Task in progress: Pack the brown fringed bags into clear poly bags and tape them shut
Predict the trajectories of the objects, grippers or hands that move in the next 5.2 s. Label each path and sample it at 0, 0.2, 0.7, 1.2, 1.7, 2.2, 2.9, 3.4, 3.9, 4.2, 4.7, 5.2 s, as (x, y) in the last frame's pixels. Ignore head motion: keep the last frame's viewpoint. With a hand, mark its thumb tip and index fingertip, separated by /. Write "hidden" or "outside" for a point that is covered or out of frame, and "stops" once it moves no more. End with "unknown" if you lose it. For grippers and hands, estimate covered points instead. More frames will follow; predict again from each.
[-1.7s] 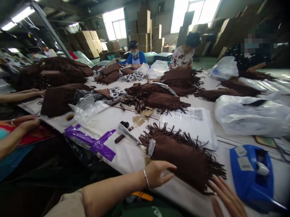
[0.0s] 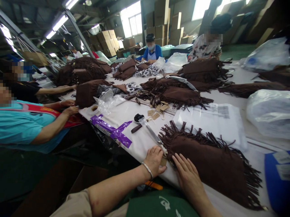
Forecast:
brown fringed bag: (211, 167) (213, 166) (212, 168) (210, 165) (219, 171) (216, 166) (209, 160) (200, 157) (202, 160) (205, 164) (208, 163) (211, 164)
left hand: (168, 169)/(166, 153) (160, 166)/(165, 153) (156, 156)/(161, 155) (150, 138)/(155, 133) (156, 172)/(153, 182) (186, 172)/(191, 184) (164, 152)/(168, 161) (174, 142)/(179, 143) (175, 145)/(175, 137) (183, 155)/(182, 142) (208, 189)/(220, 173) (222, 190)/(244, 191)
right hand: (180, 171)/(174, 157) (183, 172)/(176, 160) (172, 166)/(170, 153) (190, 155)/(195, 147) (177, 170)/(178, 153) (181, 169)/(178, 155) (191, 167)/(181, 154) (191, 173)/(181, 158) (181, 174)/(174, 160) (190, 176)/(186, 160) outside/(269, 203) (275, 214)/(235, 189)

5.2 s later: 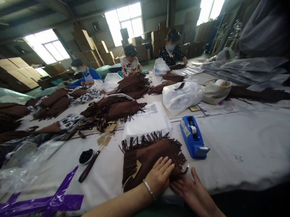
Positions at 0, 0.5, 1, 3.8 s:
brown fringed bag: (153, 162) (153, 162) (151, 169) (145, 161)
left hand: (167, 178)/(175, 166) (168, 190)/(175, 179) (114, 160)/(119, 161) (93, 150)/(93, 150)
right hand: (191, 167)/(173, 169) (182, 147)/(169, 147) (176, 158)/(173, 149) (147, 166)/(139, 156)

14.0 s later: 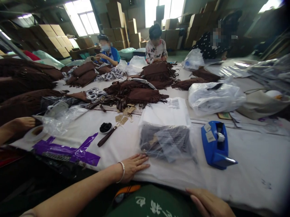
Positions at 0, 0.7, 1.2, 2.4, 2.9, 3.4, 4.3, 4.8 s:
brown fringed bag: (165, 142) (166, 143) (166, 144) (165, 143) (165, 143) (165, 143) (166, 148) (167, 157)
clear poly bag: (166, 148) (165, 150) (166, 151) (165, 154) (166, 155) (165, 157) (167, 157) (167, 160)
left hand: (131, 176)/(150, 166) (138, 169)/(144, 160) (131, 175)/(145, 161) unknown
right hand: (190, 194)/(181, 184) (197, 177)/(191, 167) (207, 191)/(190, 171) (200, 187)/(198, 175) (201, 190)/(198, 178) (204, 191)/(198, 174) (207, 199)/(190, 183) (196, 174)/(197, 172)

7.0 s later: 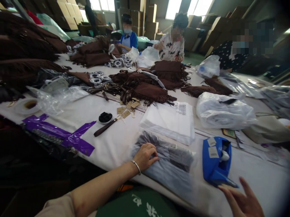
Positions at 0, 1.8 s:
brown fringed bag: (165, 163) (157, 159)
clear poly bag: (165, 166) (159, 160)
left hand: (158, 159)/(156, 156) (142, 149)/(139, 149)

